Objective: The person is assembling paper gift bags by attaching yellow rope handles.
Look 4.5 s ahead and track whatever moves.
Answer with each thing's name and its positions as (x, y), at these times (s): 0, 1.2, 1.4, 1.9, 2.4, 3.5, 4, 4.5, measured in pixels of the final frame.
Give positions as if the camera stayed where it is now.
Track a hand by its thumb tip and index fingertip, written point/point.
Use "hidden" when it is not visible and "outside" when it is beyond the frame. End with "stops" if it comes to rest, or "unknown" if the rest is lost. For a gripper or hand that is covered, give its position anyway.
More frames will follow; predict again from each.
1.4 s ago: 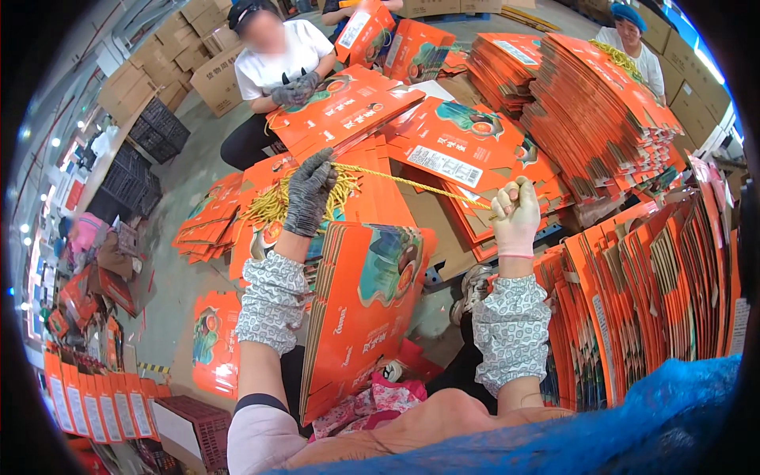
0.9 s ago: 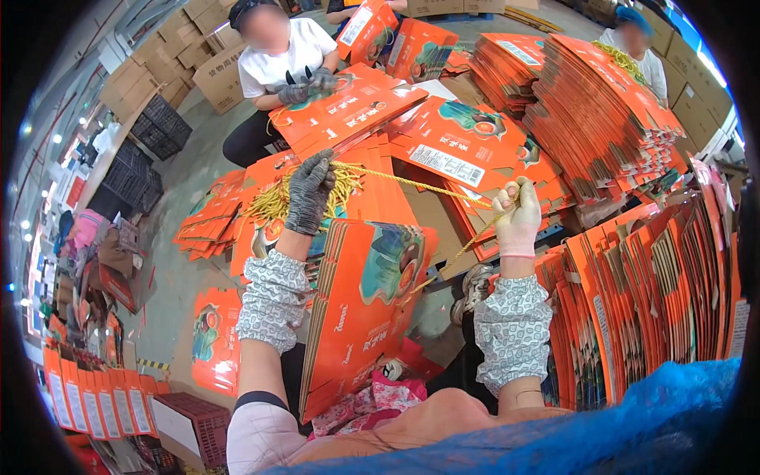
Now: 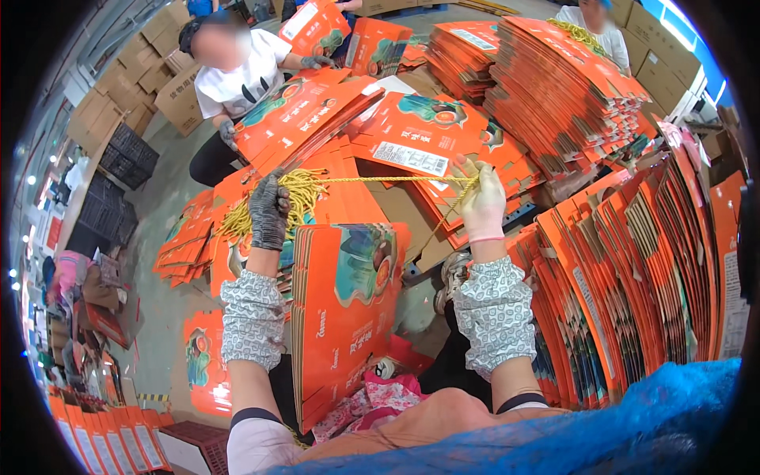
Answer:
yellow rope handle: (398, 178) (373, 182) (374, 182) (406, 192) (474, 190) (460, 196) (452, 201) (417, 223)
yellow rope handle: hidden hidden hidden (293, 195) (321, 73) hidden hidden hidden
yellow rope handle: hidden hidden hidden hidden hidden (292, 237) (299, 249) (323, 267)
left hand: (272, 177)/(279, 170) (254, 187)/(260, 179) (253, 187)/(260, 180) (289, 192)/(290, 194) (313, 64)/(316, 68) (280, 220)/(279, 213) (285, 254)/(283, 244) (238, 246)/(242, 243)
right hand: (490, 164)/(477, 162) (467, 167)/(460, 175) (468, 168)/(461, 176) (500, 167)/(491, 168) (498, 179)/(493, 173) (468, 174)/(455, 181) (455, 179)/(441, 188) (413, 201)/(408, 209)

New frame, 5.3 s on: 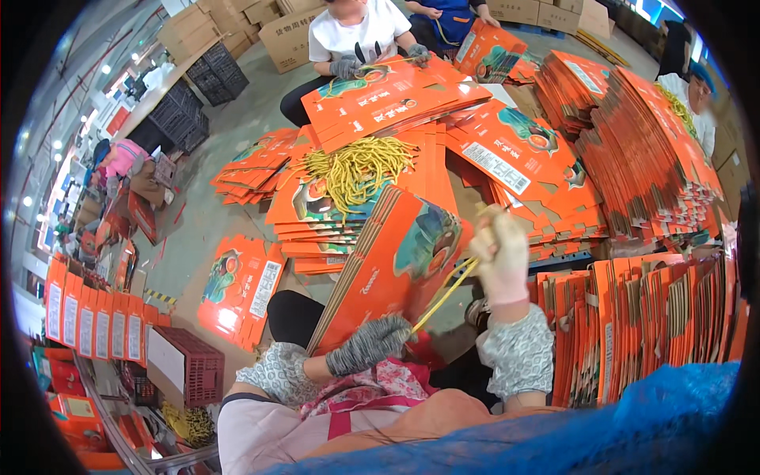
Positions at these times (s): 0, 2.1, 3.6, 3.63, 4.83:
orange paper gift bag: (398, 273) (395, 289) (398, 285) (398, 285) (406, 287)
yellow rope handle: (449, 291) (444, 218) (426, 263) (424, 263) (466, 269)
yellow rope handle: (442, 302) hidden hidden hidden (474, 311)
left hand: (404, 336)/(409, 339) (392, 296)/(401, 279) (408, 271)/(411, 255) (409, 269)/(412, 254) (402, 274)/(405, 261)
right hand: (496, 215)/(483, 220) (448, 209)/(443, 210) (427, 266)/(431, 265) (428, 265)/(432, 264) (496, 277)/(490, 274)

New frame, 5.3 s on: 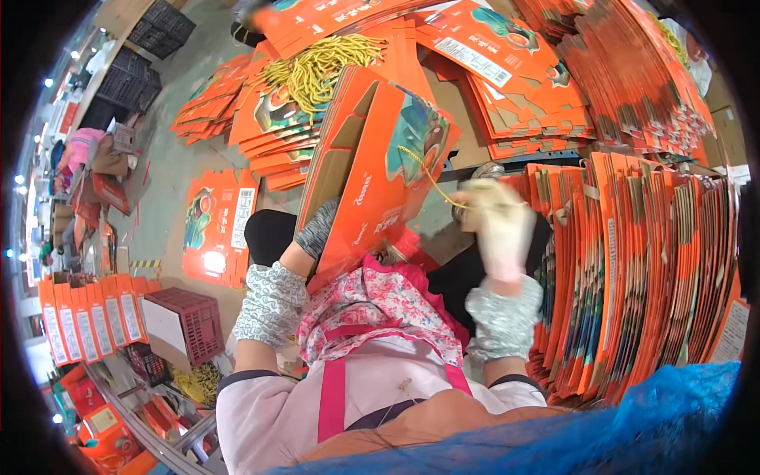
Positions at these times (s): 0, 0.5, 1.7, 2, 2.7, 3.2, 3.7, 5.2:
orange paper gift bag: (386, 178) (393, 175) (396, 174) (400, 176) (403, 179) (414, 178) outside (380, 188)
yellow rope handle: (437, 188) (414, 201) (418, 197) (420, 196) (423, 199) (436, 195) hidden hidden
yellow rope handle: hidden hidden hidden hidden hidden hidden (470, 210) (421, 108)
left hand: (362, 220)/(367, 208) (368, 230)/(373, 218) (368, 228)/(370, 221) (371, 227)/(373, 219) (372, 225)/(375, 219) (390, 199)/(390, 184) outside (370, 198)/(377, 185)
right hand: (484, 192)/(469, 191) (381, 228)/(379, 226) (378, 227)/(385, 224) (385, 229)/(389, 225) (387, 228)/(392, 227) (411, 215)/(407, 219) (479, 204)/(468, 208) (425, 110)/(426, 105)

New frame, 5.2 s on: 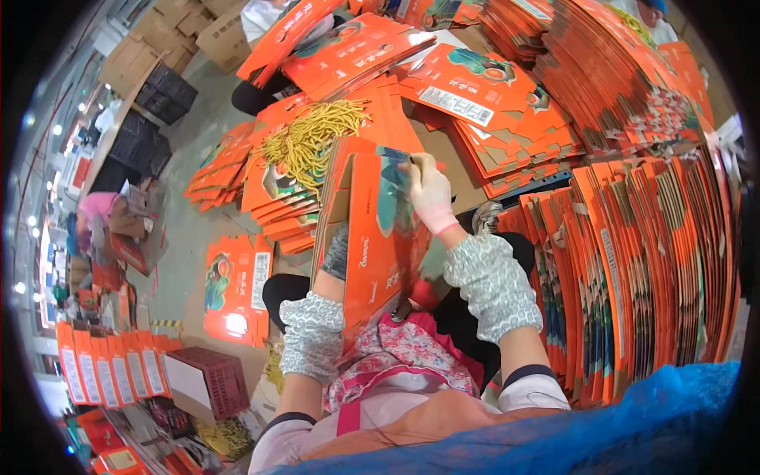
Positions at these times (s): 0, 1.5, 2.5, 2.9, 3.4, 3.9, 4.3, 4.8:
orange paper gift bag: (382, 243) (397, 237) (386, 235) (394, 234) (392, 236) (396, 230) stops
yellow rope handle: (410, 164) hidden (446, 244) (423, 241) (426, 227) (421, 235) (422, 245) (424, 243)
left hand: (374, 254)/(379, 241) (394, 225)/(401, 217) (377, 264)/(381, 257) (379, 283)/(385, 278) (389, 275)/(393, 270) (393, 287)/(390, 281) (390, 288)/(391, 282) (387, 284)/(390, 275)
right hand: (414, 166)/(414, 161) (405, 214)/(411, 212) (545, 227)/(538, 215) (395, 280)/(396, 284) (397, 279)/(405, 279) (401, 281)/(408, 270) (394, 285)/(394, 281) (397, 285)/(401, 284)

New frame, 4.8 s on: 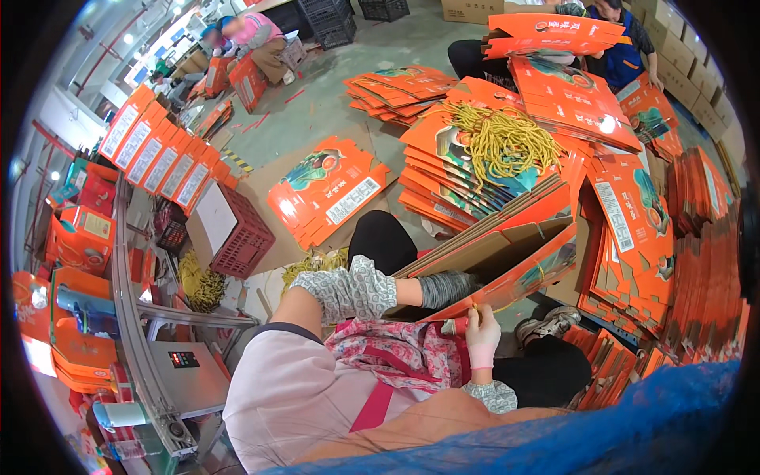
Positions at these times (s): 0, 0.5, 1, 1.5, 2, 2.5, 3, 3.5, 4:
orange paper gift bag: (517, 273) (557, 245) (317, 89) (321, 179) stops
orange paper gift bag: hidden hidden (484, 265) (484, 265) (492, 255) (492, 256) (489, 256) (518, 257) (518, 257)
yellow rope handle: (520, 297) (564, 288) (274, 85) hidden hidden hidden hidden hidden hidden
pair of yellow rope handles: hidden hidden hidden hidden hidden hidden hidden (496, 268) (511, 311)
left hand: (470, 302)/(476, 297) (449, 310)/(459, 287) (251, 159)/(254, 151) (361, 156)/(362, 156) (466, 176)/(460, 177) (464, 183)/(461, 186) (469, 175)/(465, 182) (459, 323)/(468, 314) (413, 343)/(431, 340)
right hand: (474, 309)/(476, 310) (524, 296)/(522, 284) (517, 249)/(512, 240) (547, 253)/(544, 247) (535, 263)/(533, 258) (522, 264)/(520, 259) (516, 264)/(515, 259) (512, 268)/(489, 260) (579, 271)/(571, 261)

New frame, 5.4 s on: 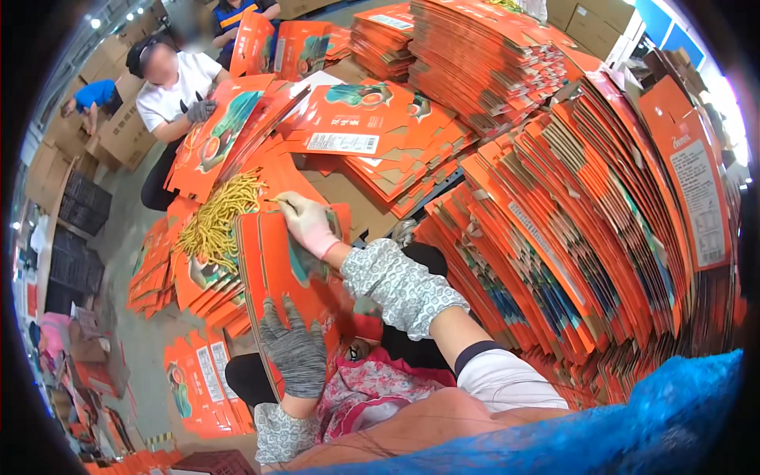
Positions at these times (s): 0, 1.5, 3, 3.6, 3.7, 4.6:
pair of yellow rope handles: (279, 202) (327, 215) hidden (320, 258) (321, 259) (365, 262)
left hand: (308, 324)/(275, 298) (296, 290)/(299, 273) (307, 273)/(309, 267) (305, 268)/(308, 265) (300, 270)/(306, 267) (312, 322)/(317, 313)
right hand: (283, 205)/(282, 200) (327, 213)/(325, 218) (310, 259)/(315, 259) (332, 253)/(330, 248) (336, 252)/(331, 247) (425, 246)/(422, 233)

